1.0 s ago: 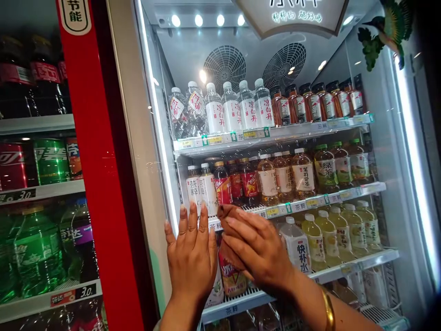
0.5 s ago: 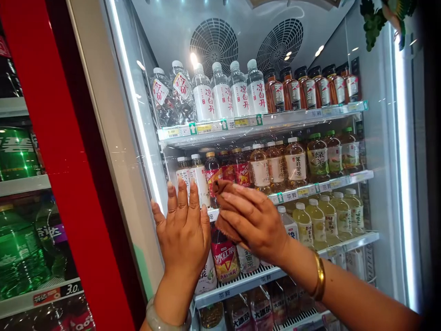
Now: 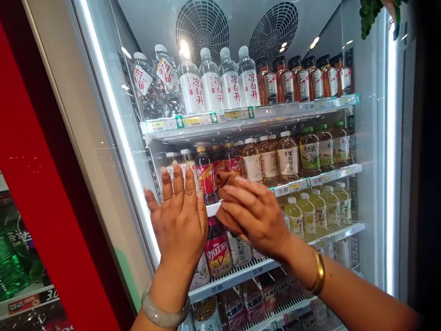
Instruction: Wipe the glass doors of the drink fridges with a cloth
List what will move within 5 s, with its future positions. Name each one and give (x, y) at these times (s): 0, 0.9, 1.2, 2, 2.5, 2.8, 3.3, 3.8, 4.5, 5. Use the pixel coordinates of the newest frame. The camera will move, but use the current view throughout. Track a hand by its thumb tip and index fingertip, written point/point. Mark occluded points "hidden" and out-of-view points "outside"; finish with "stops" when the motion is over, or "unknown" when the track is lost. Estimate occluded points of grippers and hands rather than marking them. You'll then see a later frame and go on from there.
brown cloth: (226, 196) (223, 210) (214, 171) (225, 201) (233, 202) (219, 194) (251, 189) (272, 176) (287, 184) (287, 201)
left hand: (199, 196)/(190, 167) (200, 200)/(189, 172) (200, 200)/(189, 172) (200, 202)/(188, 175) (201, 204)/(187, 176) (206, 205)/(191, 178) (235, 194)/(230, 167) (254, 188)/(255, 159) (257, 186)/(257, 160) (258, 191)/(251, 164)
right hand: (227, 213)/(222, 201) (221, 220)/(217, 210) (214, 194)/(210, 179) (223, 213)/(218, 204) (227, 215)/(224, 205) (221, 211)/(214, 198) (253, 204)/(249, 192) (272, 190)/(271, 179) (278, 195)/(282, 185) (279, 208)/(280, 196)

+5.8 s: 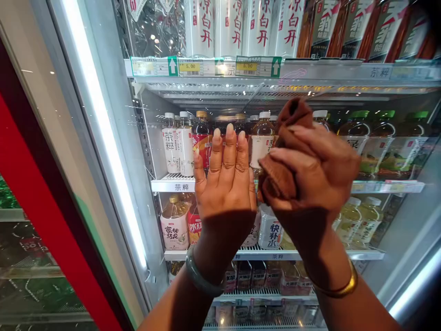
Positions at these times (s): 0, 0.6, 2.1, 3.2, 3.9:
brown cloth: (286, 152) (278, 180) (285, 171) (274, 171) (300, 189)
right hand: (265, 173)/(276, 157) (263, 194)/(270, 184) (267, 190)/(276, 174) (262, 190)/(269, 174) (281, 200)/(291, 187)

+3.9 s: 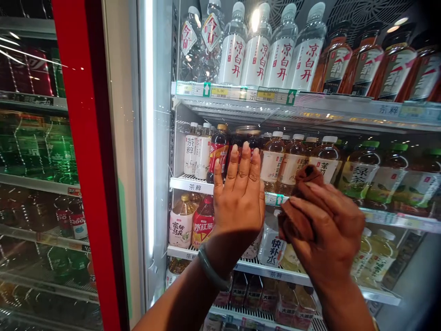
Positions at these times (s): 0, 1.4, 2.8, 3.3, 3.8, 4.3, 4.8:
brown cloth: (301, 202) (374, 203) outside (429, 190) (435, 186) (434, 201) (438, 203)
left hand: (261, 185)/(261, 152) (337, 189)/(365, 154) outside outside (433, 223)/outside (433, 238)/outside (432, 235)/outside
right hand: (284, 210)/(293, 199) (349, 212)/(374, 200) unknown

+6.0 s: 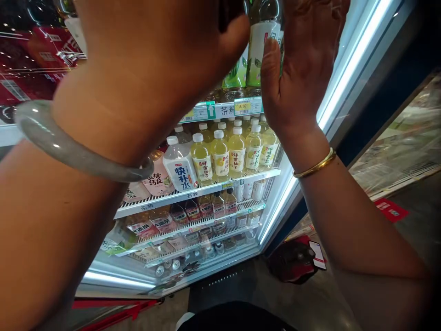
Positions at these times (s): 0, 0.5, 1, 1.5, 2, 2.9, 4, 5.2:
brown cloth: outside outside hidden outside outside outside outside (288, 10)
right hand: (261, 40)/outside (264, 41)/outside (266, 45)/outside (271, 46)/outside (282, 29)/outside (303, 28)/outside (313, 34)/outside (322, 28)/outside

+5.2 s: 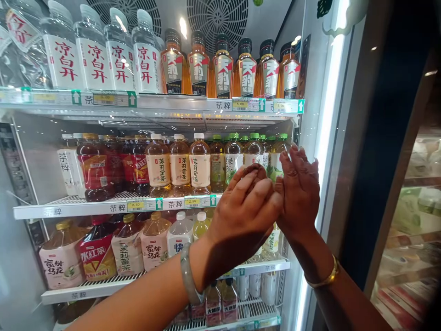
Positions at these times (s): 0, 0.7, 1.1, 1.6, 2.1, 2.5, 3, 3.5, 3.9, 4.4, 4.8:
brown cloth: (254, 177) (257, 147) (268, 166) (273, 174) (275, 177) (281, 179) (289, 175) (296, 168) (307, 142) (301, 148) (296, 154)
left hand: (273, 210)/(281, 192) (282, 187)/(284, 167) (292, 202)/(294, 183) (294, 206)/(297, 188) (294, 206)/(299, 191) (296, 207)/(305, 192) (310, 205)/(314, 189) (318, 207)/(322, 184) (339, 175)/(342, 154) (331, 171)/(346, 126) (283, 123)/(296, 83)
right hand: (280, 179)/(283, 152) (285, 185)/(285, 158) (297, 195)/(287, 161) (305, 202)/(287, 167) (305, 199)/(286, 163) (323, 202)/(310, 160) (329, 206)/(311, 165) (334, 211)/(316, 172) (339, 206)/(349, 167) (296, 181)/(325, 148) (285, 166)/(281, 156)

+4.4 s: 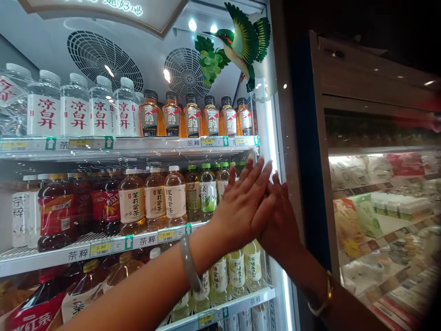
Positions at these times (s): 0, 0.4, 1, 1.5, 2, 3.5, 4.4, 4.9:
brown cloth: (252, 178) (248, 183) (252, 151) (235, 143) (234, 139) (209, 142) (186, 135) (159, 153)
left hand: (268, 197)/(271, 163) (236, 160)/(240, 133) (238, 163)/(236, 135) (211, 157)/(206, 125) (214, 160)/(206, 128) (193, 156)/(187, 124) (160, 159)/(155, 125) (143, 165)/(142, 133)
right hand: (253, 204)/(262, 179) (243, 193)/(236, 186) (251, 164)/(249, 155) (234, 154)/(229, 130) (232, 147)/(228, 133) (203, 158)/(201, 141) (182, 140)/(182, 126) (157, 153)/(156, 138)

